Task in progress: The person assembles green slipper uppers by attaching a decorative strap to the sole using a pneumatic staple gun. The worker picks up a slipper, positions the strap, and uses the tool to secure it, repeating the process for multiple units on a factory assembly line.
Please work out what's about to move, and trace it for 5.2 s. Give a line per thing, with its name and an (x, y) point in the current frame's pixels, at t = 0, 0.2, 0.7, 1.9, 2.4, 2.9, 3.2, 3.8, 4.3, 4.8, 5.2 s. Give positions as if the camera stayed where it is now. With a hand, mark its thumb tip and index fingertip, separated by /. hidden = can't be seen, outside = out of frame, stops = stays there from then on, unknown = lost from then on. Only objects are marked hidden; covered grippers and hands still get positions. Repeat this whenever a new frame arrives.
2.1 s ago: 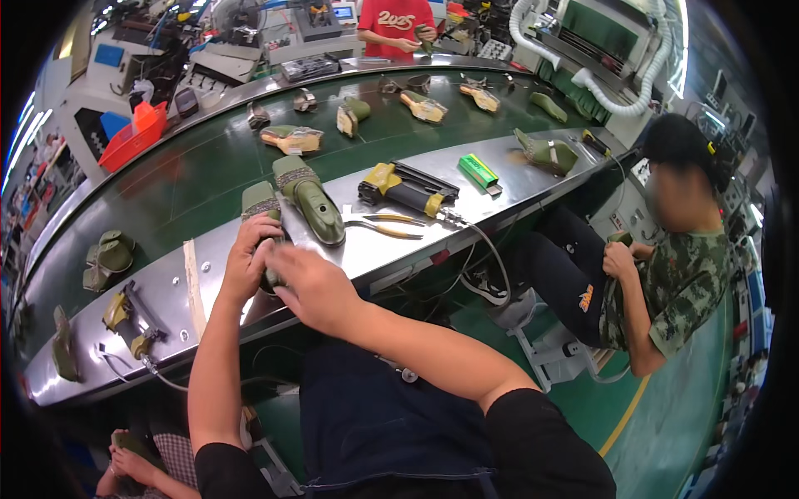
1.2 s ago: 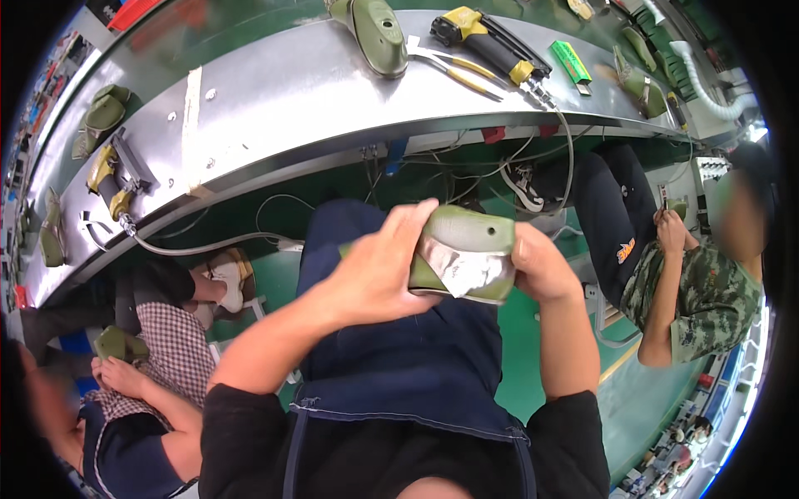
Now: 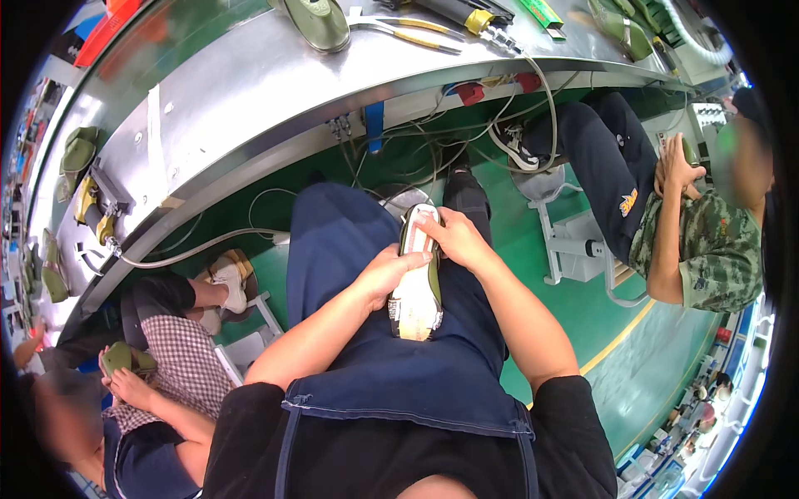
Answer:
yellow-handled lasting pliers: (404, 29) (404, 29) (404, 29) (404, 29) (404, 29) (404, 29) (404, 29) (404, 29) (404, 29) (386, 26) (467, 121)
left hand: (425, 250)/(424, 251) (408, 216)/(410, 212) (415, 215)/(417, 200) (417, 211)/(420, 203) (418, 211)/(421, 202) (418, 211)/(422, 200) (418, 223)/(415, 210) (423, 283)/(424, 264) (426, 280)/(415, 266) (426, 281)/(407, 240) (434, 286)/(412, 238)
right hand: (416, 218)/(429, 220) (427, 215)/(427, 214) (434, 210)/(431, 199) (432, 220)/(432, 205) (430, 215)/(431, 205) (430, 212)/(431, 205) (428, 218)/(433, 206) (411, 267)/(409, 271) (421, 267)/(433, 274) (392, 40)/(400, 9) (457, 128)/(450, 119)

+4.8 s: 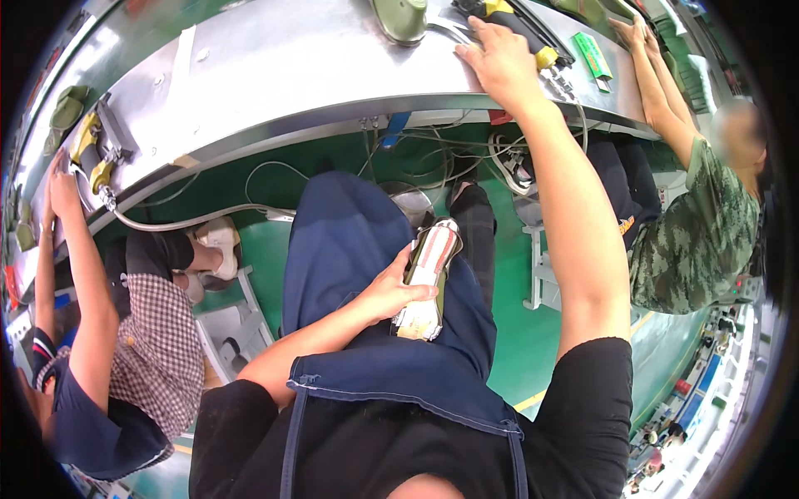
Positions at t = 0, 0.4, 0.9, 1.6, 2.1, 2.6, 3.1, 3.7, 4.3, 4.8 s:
green shoe last with strapped sandal: (427, 279) (436, 285) (438, 292) (441, 290) (443, 286) (441, 280) (440, 280) (440, 282) (439, 283) (432, 285)
yellow-handled lasting pliers: (457, 34) (524, 156) (460, 274) (460, 273) (461, 269) (460, 267) (459, 270) (461, 272) (459, 274) (456, 281)
left hand: (434, 291)/(418, 246) (441, 298)/(424, 245) (443, 304)/(426, 247) (447, 301)/(428, 244) (449, 295)/(428, 239) (448, 291)/(428, 236) (446, 292)/(425, 244) (446, 293)/(425, 245) (445, 292)/(426, 243) (434, 272)/(442, 266)
right hand: (461, 50)/(475, 22) (516, 161)/(505, 148) (479, 291)/(475, 279) (489, 290)/(481, 278) (481, 288)/(480, 273) (478, 281)/(479, 272) (487, 280)/(480, 272) (490, 281)/(483, 272) (484, 279)/(480, 271) (478, 288)/(479, 283)

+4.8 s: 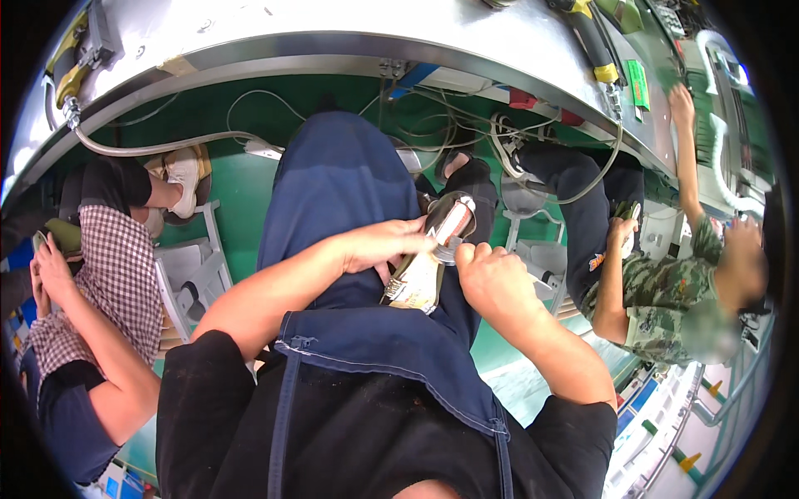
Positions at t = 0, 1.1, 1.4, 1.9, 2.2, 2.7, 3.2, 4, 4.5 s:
green shoe last with strapped sandal: (428, 254) (425, 250) (423, 252) (422, 259) (422, 261) (421, 262) (424, 255) (420, 255) (456, 257)
yellow-handled lasting pliers: (454, 254) (628, 72) (585, 15) hidden hidden hidden hidden (569, 187) (507, 282)
yellow and black pneumatic staple gun: (592, 37) (592, 37) (575, 19) (520, 232) (486, 246) (483, 256) (635, 119) (612, 83) (612, 83)
left hand: (437, 243)/(438, 235) (439, 232)/(430, 241) (439, 232)/(430, 240) (444, 238)/(432, 236) (439, 246)/(423, 234) (443, 258)/(420, 237) (441, 276)/(432, 242) (434, 225)/(426, 244) (444, 231)/(448, 240)
right hand: (476, 267)/(479, 262) (616, 76)/(626, 63) (567, 33)/(590, 23) (519, 274)/(518, 246) (493, 293)/(497, 276) (496, 299)/(495, 277) (614, 137)/(625, 119) (557, 183)/(553, 177) (497, 282)/(493, 267)

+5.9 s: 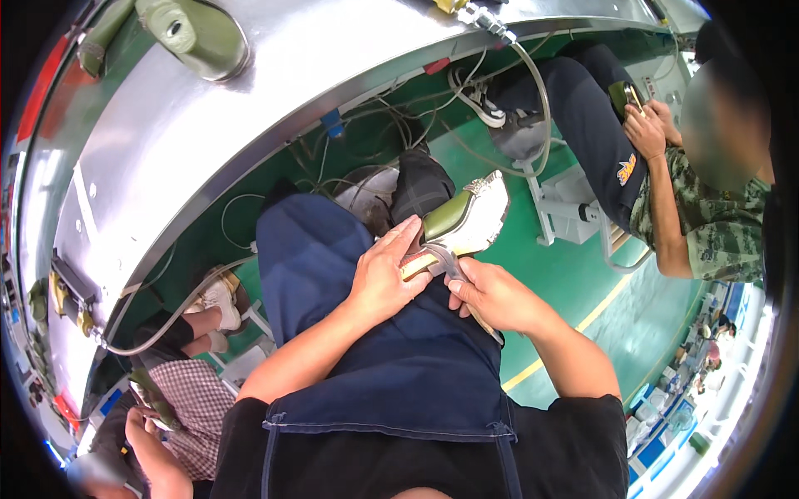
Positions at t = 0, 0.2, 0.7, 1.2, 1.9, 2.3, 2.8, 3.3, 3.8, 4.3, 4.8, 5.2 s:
green shoe last with strapped sandal: (449, 230) (451, 229) (452, 230) (453, 238) (448, 234) (443, 229) (443, 234) (447, 233) (450, 238) (452, 239) (438, 274) (438, 272)
yellow-handled lasting pliers: (459, 279) (454, 273) (450, 276) (452, 288) (543, 226) outside hidden hidden hidden hidden outside outside
yellow and black pneumatic staple gun: (449, 4) (449, 4) (449, 4) (449, 4) (449, 4) (449, 4) (510, 128) (497, 296) (495, 303) (557, 244) outside outside
left hand: (424, 273)/(414, 218) (425, 276)/(417, 219) (424, 276)/(421, 220) (423, 279)/(430, 235) (425, 279)/(435, 251) (427, 277)/(432, 247) (431, 279)/(434, 249) (439, 283)/(442, 258) (439, 285)/(441, 266) (435, 282)/(442, 254) (416, 251)/(369, 200) (431, 254)/(409, 234)
right hand: (452, 282)/(456, 285) (453, 281)/(469, 284) (446, 283)/(459, 295) (446, 283)/(450, 305) (527, 224)/(528, 213) outside (486, 181)/(487, 126) (480, 338)/(487, 319) (474, 347)/(481, 320) (529, 295)/(541, 257) outside (368, 8)/outside

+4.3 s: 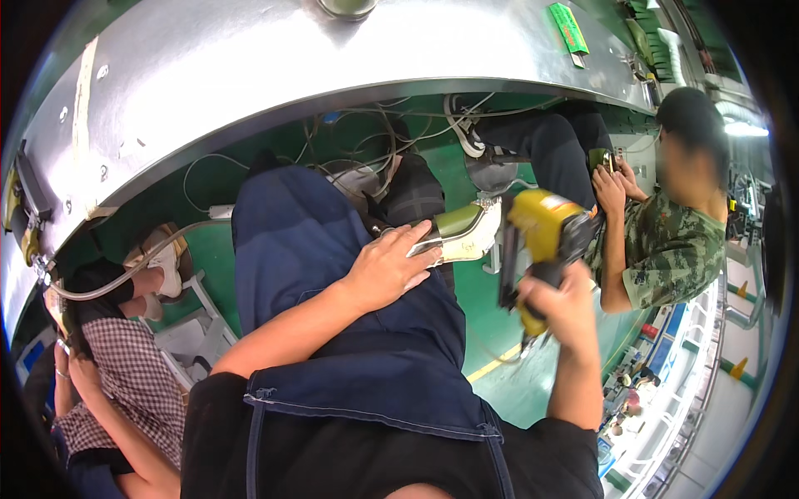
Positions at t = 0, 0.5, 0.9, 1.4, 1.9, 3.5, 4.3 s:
green shoe last with strapped sandal: (447, 236) (424, 267) (421, 265) (408, 246) (420, 283) (407, 292) (398, 271)
yellow-handled lasting pliers: hidden (527, 21) (452, 3) (510, 66) stops
yellow and black pneumatic staple gun: (543, 249) (513, 25) (526, 27) stops
left hand: (421, 273)/(439, 247) (408, 242)/(372, 187) (422, 247)/(396, 228) (427, 273)/(391, 200) (428, 289)/(440, 233) (406, 306)/(391, 250) (401, 295)/(390, 219)
right hand: (523, 283)/(530, 257) (518, 37)/(540, 29) (445, 25)/outside (469, 211)/(474, 182) (425, 334)/(453, 325) (415, 338)/(410, 254) (436, 300)/(412, 243)

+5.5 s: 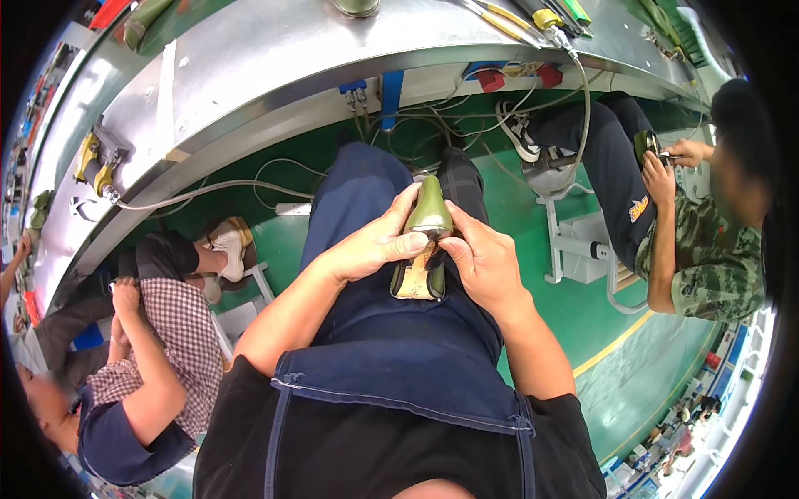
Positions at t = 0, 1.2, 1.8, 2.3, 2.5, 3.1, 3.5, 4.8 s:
green shoe last with strapped sandal: (424, 237) (429, 269) (425, 264) (419, 262) (403, 259) (264, 117) (257, 23) outside
green shoe last with strapped sandal: (356, 6) (356, 6) (356, 6) (356, 6) (356, 6) (356, 6) (356, 6) outside
left hand: (426, 241)/(421, 183) (443, 310)/(421, 220) (440, 305)/(422, 222) (437, 306)/(414, 214) (426, 271)/(392, 190) (299, 111)/(214, 54) (296, 69)/outside outside/(174, 11)
right hand: (438, 239)/(448, 202) (409, 324)/(428, 220) (423, 287)/(417, 226) (454, 259)/(431, 193) (466, 251)/(448, 177) (426, 162)/(420, 109) (296, 38)/outside outside

